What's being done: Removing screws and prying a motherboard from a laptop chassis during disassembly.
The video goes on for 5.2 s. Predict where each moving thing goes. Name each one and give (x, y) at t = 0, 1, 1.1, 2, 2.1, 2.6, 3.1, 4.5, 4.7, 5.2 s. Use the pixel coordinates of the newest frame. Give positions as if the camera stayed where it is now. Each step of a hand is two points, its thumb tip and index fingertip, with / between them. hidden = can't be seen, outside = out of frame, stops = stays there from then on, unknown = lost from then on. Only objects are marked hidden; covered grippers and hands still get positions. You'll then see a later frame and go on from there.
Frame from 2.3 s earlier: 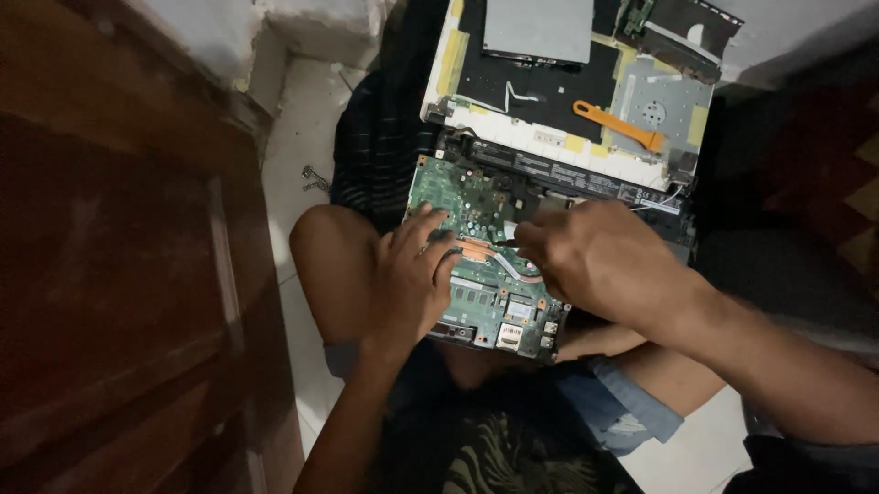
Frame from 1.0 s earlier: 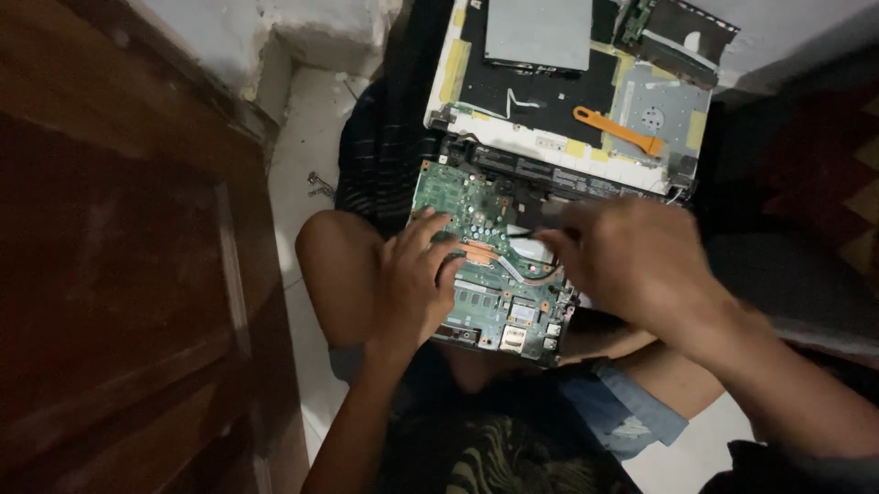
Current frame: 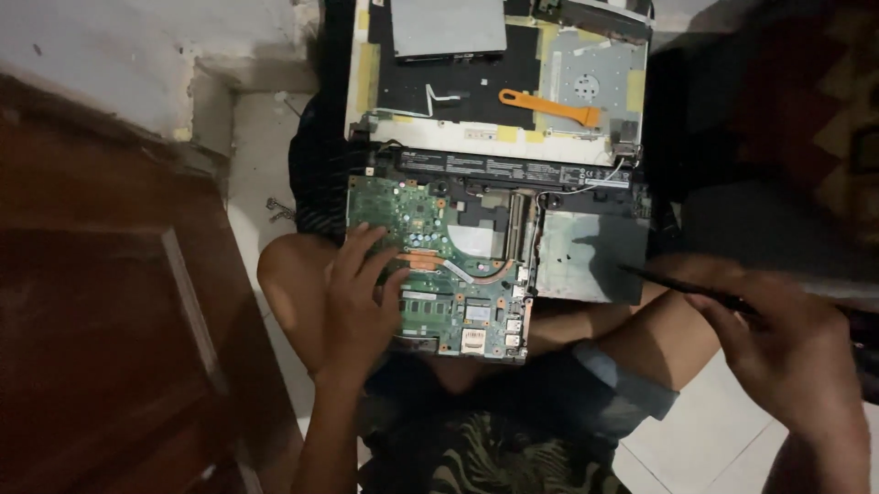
black screwdriver: (691, 288) (627, 297) (626, 293) (630, 304) (639, 306) (646, 309) (654, 297) (658, 340) stops
tiny screw: hidden (567, 257) (567, 257) (567, 257) (567, 257) hidden hidden (609, 292) (604, 294) (611, 299)
left hand: (402, 275)/(398, 252) (400, 275)/(394, 253) (399, 277)/(394, 256) (541, 288)/(549, 267) (556, 290)/(569, 264) (571, 278)/(580, 274) (563, 261)/(564, 247) (596, 298)/(605, 293) (587, 302)/(597, 290) (594, 301)/(604, 292)
right hand: (700, 305)/(714, 286) (639, 310)/(645, 296) (641, 314)/(648, 299) (647, 326)/(651, 309) (653, 329)/(655, 312) (656, 332)/(662, 310) (664, 319)/(671, 305) (677, 359)/(697, 353) stops

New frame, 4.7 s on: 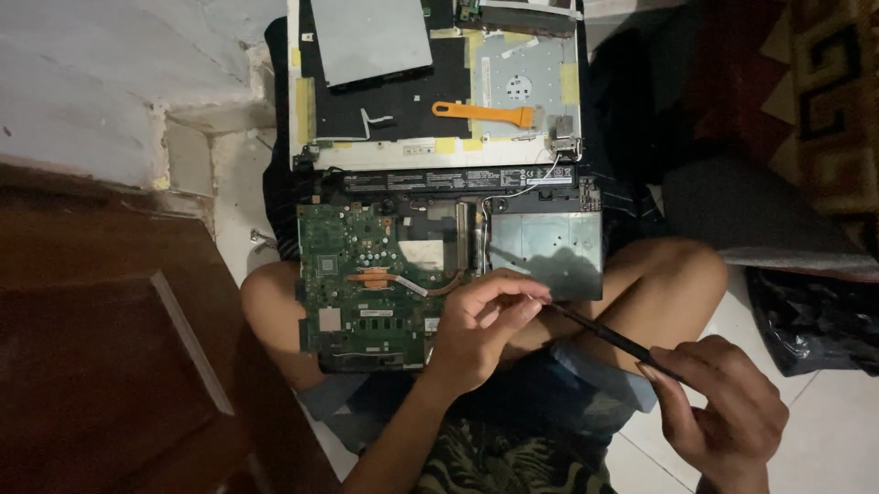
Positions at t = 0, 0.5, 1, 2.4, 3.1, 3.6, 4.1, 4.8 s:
black screwdriver: (624, 343) (625, 346) (633, 361) (624, 358) (621, 355) (614, 347) (519, 324) (378, 288)
tiny screw: (548, 302) (553, 306) (556, 321) (534, 322) (535, 325) (530, 315) hidden hidden
left hand: (534, 311)/(545, 298) (541, 310)/(549, 299) (542, 330)/(545, 311) (548, 347)/(543, 316) (524, 333)/(521, 312) (477, 332)/(471, 301) (352, 277)/(296, 239) (350, 278)/(309, 244)
right hand: (647, 364)/(663, 355) (644, 367)/(662, 358) (650, 379)/(668, 369) (639, 381)/(655, 359) (634, 376)/(645, 357) (635, 368)/(643, 349) (535, 342)/(526, 316) (419, 319)/(378, 286)

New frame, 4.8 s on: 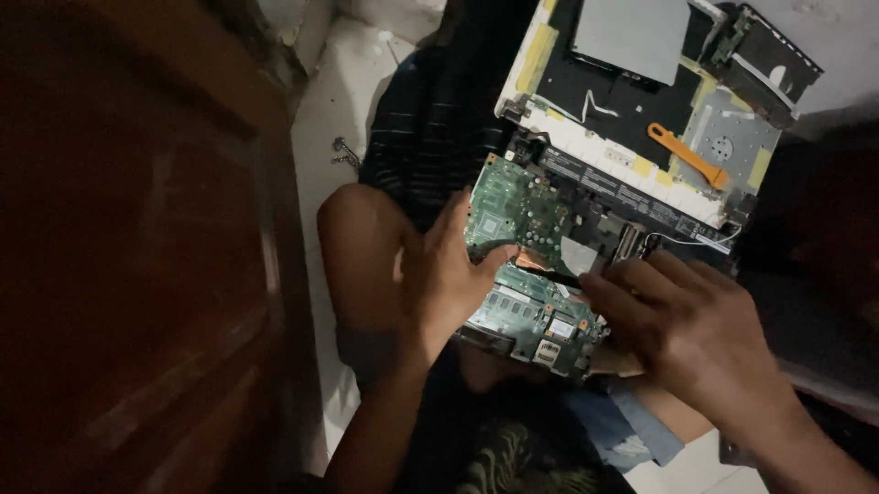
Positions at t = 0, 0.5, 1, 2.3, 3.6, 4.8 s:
black screwdriver: (577, 283) (562, 277) (548, 279) (520, 275) (537, 274) (572, 299)
left hand: (510, 250)/(471, 192) (508, 251)/(468, 191) (508, 252)/(468, 192) (510, 251)/(468, 190) (471, 273)/(464, 257) (469, 283)/(468, 261)
right hand: (613, 332)/(590, 283) (594, 306)/(581, 285) (583, 306)/(569, 278) (567, 291)/(542, 271) (585, 286)/(555, 267) (616, 355)/(593, 292)

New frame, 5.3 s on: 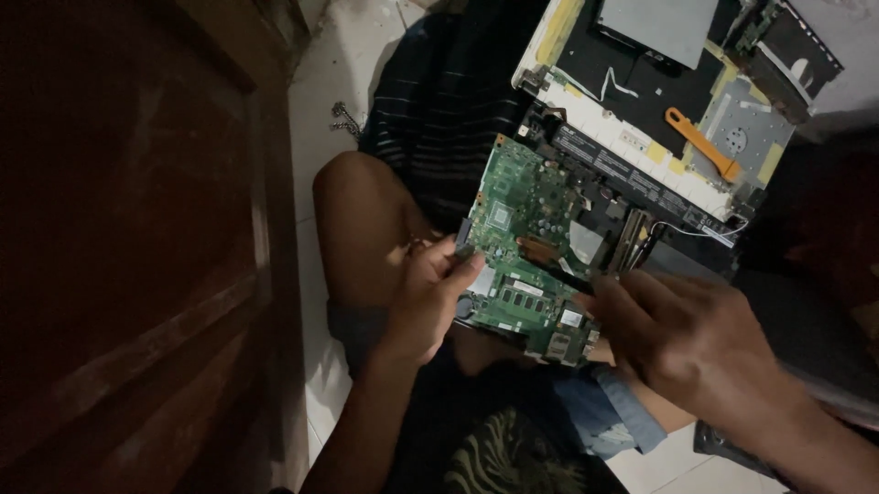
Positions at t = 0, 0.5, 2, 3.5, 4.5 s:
black screwdriver: (577, 283) (574, 271) (587, 271) (576, 271) (626, 267)
left hand: (477, 263)/(495, 246) (485, 268)/(499, 252) (483, 262)/(497, 242) (495, 269)/(504, 249) (500, 250)/(458, 212)
right hand: (596, 306)/(606, 301) (589, 292)/(622, 310) (588, 293)/(612, 274) (590, 292)/(622, 326) (652, 287)/(647, 270)

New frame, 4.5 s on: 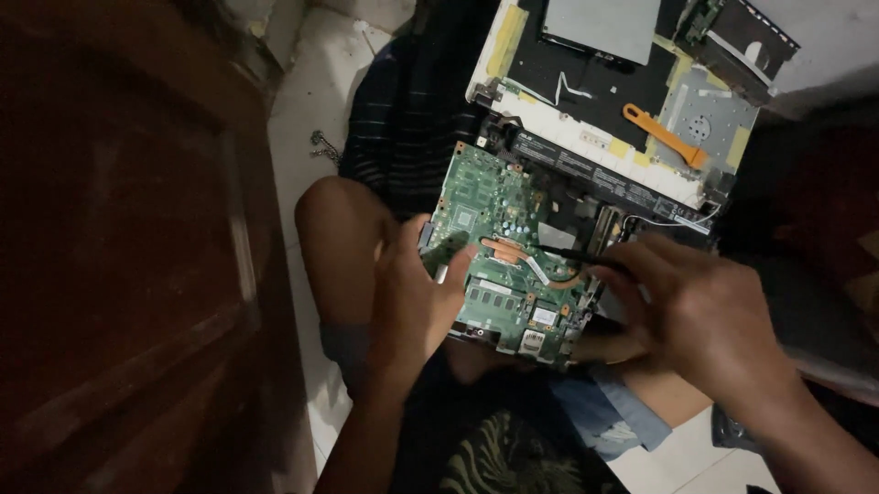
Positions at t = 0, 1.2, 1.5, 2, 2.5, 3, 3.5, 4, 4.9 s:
black screwdriver: (591, 259) (569, 253) (578, 251) (555, 249) (550, 245) (547, 241) (698, 265) (689, 346) (701, 362)
left hand: (472, 255)/(430, 222) (473, 255)/(435, 209) (487, 244)/(428, 200) (511, 237)/(496, 180) (510, 240)/(492, 183) (515, 237)/(495, 184) (518, 236)/(496, 180) (641, 286)/(639, 274) (674, 317)/(682, 295)
right hand: (617, 277)/(611, 260) (591, 263)/(609, 273) (592, 272)/(605, 254) (598, 273)/(580, 240) (587, 278)/(583, 275) (573, 249)/(595, 252) (713, 286)/(723, 276) (699, 373)/(701, 365) (705, 384)/(721, 374)

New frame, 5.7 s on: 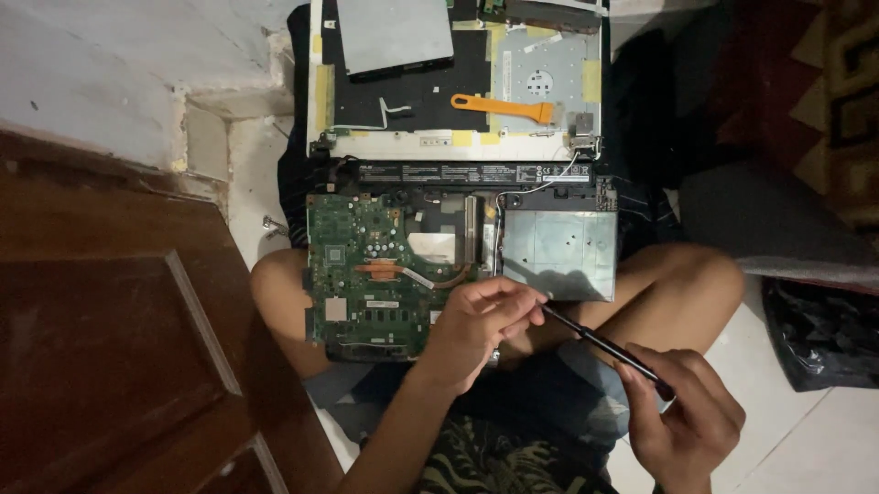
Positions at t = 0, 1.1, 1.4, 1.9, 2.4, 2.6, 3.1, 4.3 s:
black screwdriver: (607, 347) (537, 348) (509, 330) (368, 264) (359, 263) (358, 262) (358, 262) (341, 267)
tiny screw: (541, 303) (460, 323) hidden hidden hidden hidden hidden hidden
left hand: (528, 301)/(543, 301) (435, 333)/(446, 316) (364, 303)/(349, 282) (369, 292)/(338, 269) (374, 287)/(348, 265) (376, 285)/(359, 263) stops
right hand: (620, 363)/(633, 351) (557, 369)/(556, 357) (513, 351)/(515, 323) (401, 273)/(378, 246) (383, 265)/(369, 249) (389, 266)/(368, 249) (389, 265)/(370, 250) (375, 268)/(377, 269)

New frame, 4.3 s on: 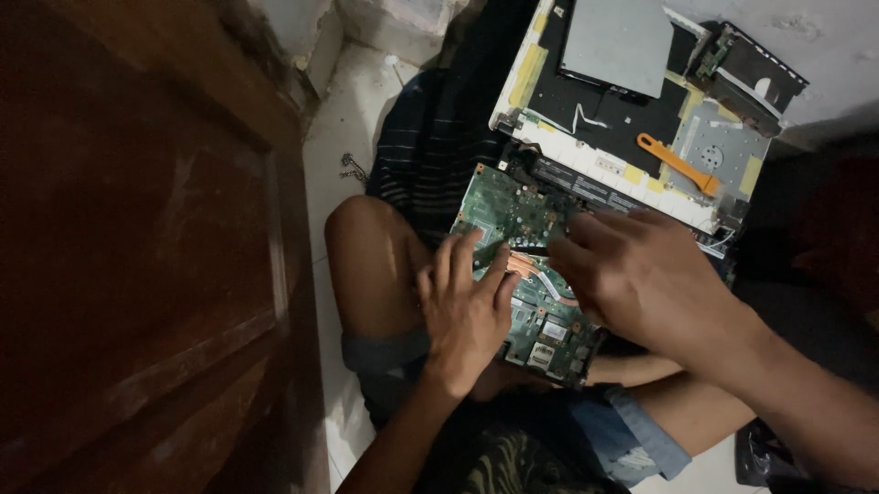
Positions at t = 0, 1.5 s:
right hand: (579, 266)/(591, 269) (573, 263)/(567, 251)

